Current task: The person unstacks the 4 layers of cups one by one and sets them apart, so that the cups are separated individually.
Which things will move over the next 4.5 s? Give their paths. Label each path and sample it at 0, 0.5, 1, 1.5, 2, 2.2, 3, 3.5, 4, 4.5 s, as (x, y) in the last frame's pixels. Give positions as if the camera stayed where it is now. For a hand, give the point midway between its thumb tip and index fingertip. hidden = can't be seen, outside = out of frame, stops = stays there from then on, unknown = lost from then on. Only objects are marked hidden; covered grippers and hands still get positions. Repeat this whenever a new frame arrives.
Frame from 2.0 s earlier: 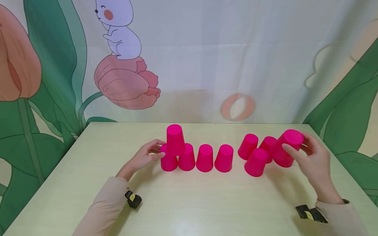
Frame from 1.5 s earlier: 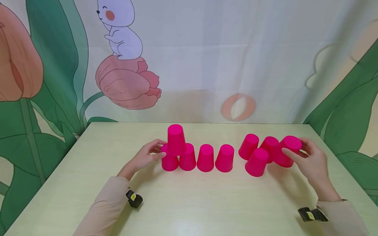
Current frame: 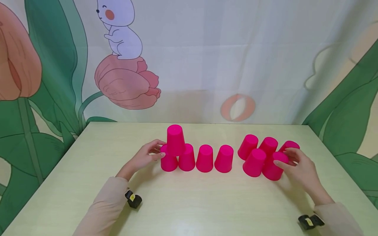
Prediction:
right hand: (273, 151) (266, 141) (247, 139) (230, 134) (211, 133) (205, 132) (186, 132) (176, 134) (175, 134) (180, 134)

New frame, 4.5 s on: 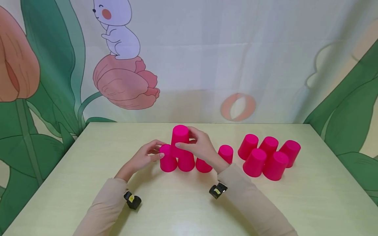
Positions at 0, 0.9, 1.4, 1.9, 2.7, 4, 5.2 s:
pink plastic cup: (180, 141) (194, 147) (206, 151) (221, 155) (250, 152) (303, 149) (300, 167)
right hand: (179, 135) (192, 141) (204, 145) (217, 148) (247, 146) (294, 141) (294, 157)

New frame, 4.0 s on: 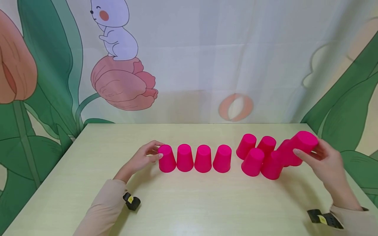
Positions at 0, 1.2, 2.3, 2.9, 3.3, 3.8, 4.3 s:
pink plastic cup: (299, 148) (297, 165) (294, 170) stops
right hand: (291, 141) (291, 156) (295, 144) (269, 143) (247, 142) (226, 145) (220, 149)

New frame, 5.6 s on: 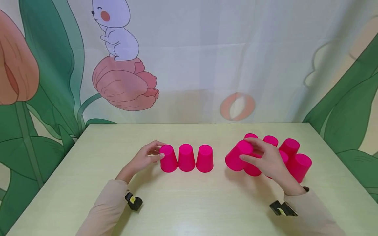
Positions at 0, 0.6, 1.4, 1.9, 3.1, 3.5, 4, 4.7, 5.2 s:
pink plastic cup: (239, 155) (256, 154) (288, 149) (310, 143) (313, 158) stops
right hand: (238, 145) (259, 143) (290, 138) (312, 131) (304, 146) (308, 143) (306, 135) (265, 137) (241, 141)

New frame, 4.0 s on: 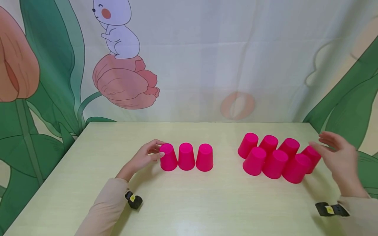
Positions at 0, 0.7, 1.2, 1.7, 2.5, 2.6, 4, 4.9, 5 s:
pink plastic cup: (204, 157) (204, 157) (204, 157) (204, 157) (205, 157) (205, 157) (232, 158) (259, 159) (260, 159)
right hand: (306, 134) (265, 136) (242, 141) (223, 147) (202, 149) (201, 149) (230, 148) (260, 146) (262, 146)

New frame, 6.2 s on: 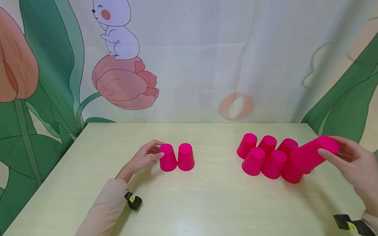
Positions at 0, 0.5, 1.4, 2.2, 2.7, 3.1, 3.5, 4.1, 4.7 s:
pink plastic cup: (314, 153) (334, 156) (319, 174) (322, 180) stops
right hand: (314, 141) (327, 143) (315, 160) (275, 143) (245, 143) (229, 142) (214, 143) (196, 146) (184, 149)

